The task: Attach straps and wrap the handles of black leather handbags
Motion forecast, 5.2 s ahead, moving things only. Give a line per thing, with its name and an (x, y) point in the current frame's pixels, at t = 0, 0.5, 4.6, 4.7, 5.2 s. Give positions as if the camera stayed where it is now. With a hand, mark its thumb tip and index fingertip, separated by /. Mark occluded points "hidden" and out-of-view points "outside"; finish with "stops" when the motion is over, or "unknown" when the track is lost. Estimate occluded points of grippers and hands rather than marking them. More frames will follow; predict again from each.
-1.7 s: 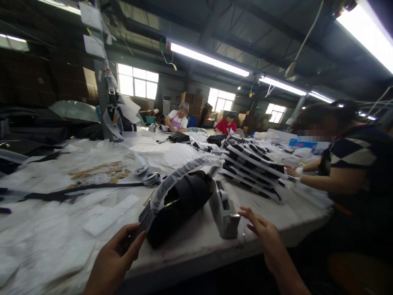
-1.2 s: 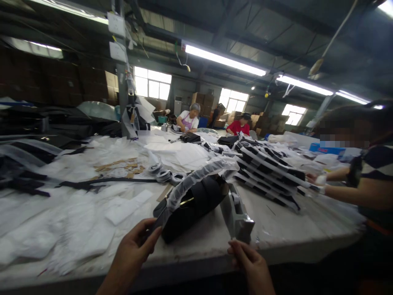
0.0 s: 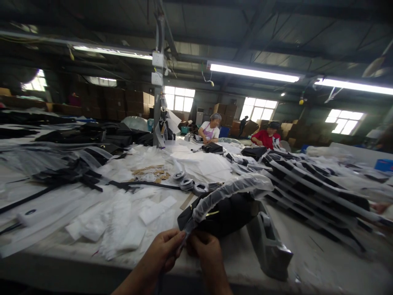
black leather handbag with wrapped handle: (221, 213) (223, 216) (228, 152) stops
black leather handbag with gold buckle: hidden hidden hidden (119, 140) (129, 132)

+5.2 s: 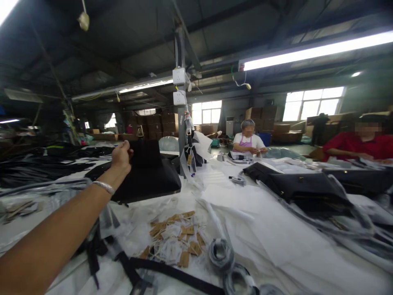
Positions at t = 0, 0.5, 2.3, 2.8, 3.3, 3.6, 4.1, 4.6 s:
black strap in translucent sleeve: hidden hidden (98, 261) (109, 239) hidden hidden hidden hidden
left hand: (131, 140)/(131, 140) (207, 161)/(199, 185) (128, 263)/(130, 251) (128, 234)/(128, 231) unknown

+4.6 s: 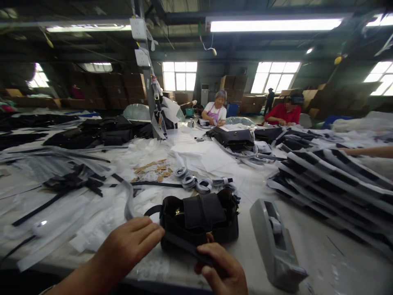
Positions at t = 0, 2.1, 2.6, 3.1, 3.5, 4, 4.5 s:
black strap in translucent sleeve: (150, 231) (139, 237) (142, 244) (141, 247) (149, 250) (158, 236) (204, 199)
left hand: (159, 236)/(164, 235) (149, 247)/(154, 231) (139, 247)/(150, 241) (150, 242)/(155, 245) (160, 246)/(157, 256) (202, 252)/(208, 240) (222, 198)/(220, 201)

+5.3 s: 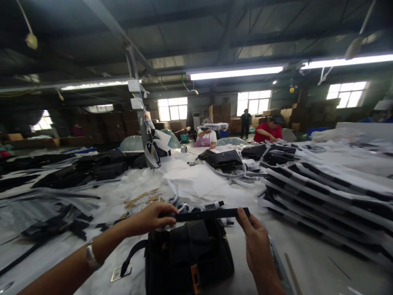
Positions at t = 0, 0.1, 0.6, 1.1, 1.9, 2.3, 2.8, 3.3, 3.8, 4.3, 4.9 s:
black leather handbag with gold buckle: (189, 256) (189, 256) (189, 256) (189, 256) (189, 256) (189, 256) (189, 256) (189, 256) (189, 252) (184, 253) (180, 265)
black strap in translucent sleeve: (172, 218) (164, 220) (160, 220) (152, 190) (96, 181) (158, 224) (163, 227) (179, 225) (187, 228) (186, 227) (196, 232)
left hand: (177, 222)/(179, 219) (164, 223)/(167, 219) (159, 226)/(163, 220) (172, 191)/(177, 182) (62, 150)/(69, 166) (168, 217)/(175, 211) (176, 225)/(181, 221) (198, 225)/(199, 228) (199, 227)/(195, 235) (197, 226)/(197, 229) (207, 236)/(199, 242)
right hand: (238, 210)/(235, 209) (245, 211)/(241, 211) (247, 212)/(247, 212) (209, 169)/(206, 174) (178, 199)/(178, 206) (171, 229)/(173, 234) (204, 222)/(205, 229) (218, 223)/(209, 220) (221, 235)/(220, 221) (207, 247)/(214, 219) (208, 254)/(207, 240)

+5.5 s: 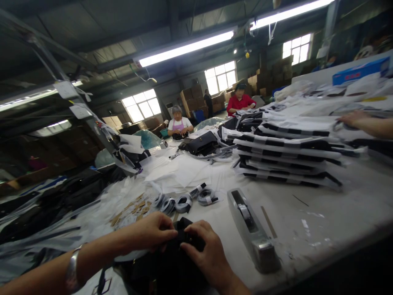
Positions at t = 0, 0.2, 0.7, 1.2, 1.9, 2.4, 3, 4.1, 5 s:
black leather handbag with gold buckle: (165, 265) (163, 268) (164, 270) (172, 269) (177, 270) (177, 269) (173, 269) (168, 266) (166, 275)
black strap in translucent sleeve: (173, 235) (174, 237) (178, 238) (136, 241) (139, 245) (142, 243) (143, 238) (153, 228) (148, 240)
left hand: (179, 233)/(173, 245) (180, 235)/(173, 246) (183, 238)/(178, 248) (189, 251)/(191, 235) (184, 249)/(187, 239) (183, 249)/(185, 240) (186, 240)/(181, 238) (187, 243)/(184, 241) (182, 250)/(182, 245)
right hand: (184, 245)/(186, 233) (180, 247)/(186, 236) (183, 250)/(183, 237) (193, 245)/(189, 233) (213, 236)/(215, 241) (227, 246)/(223, 234) (197, 242)/(195, 240) (195, 243)/(196, 240) (191, 251)/(193, 254)

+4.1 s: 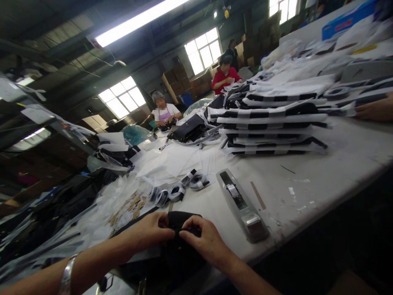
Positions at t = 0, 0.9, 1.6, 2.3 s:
black strap in translucent sleeve: (135, 228) (132, 240) (132, 244) (130, 247)
left hand: (174, 234)/(173, 231) (171, 241)/(171, 236) (171, 241)/(168, 239) (172, 244)/(176, 231)
right hand: (183, 232)/(184, 229) (181, 239)/(183, 242) (181, 239)/(184, 239) (179, 243)/(182, 243)

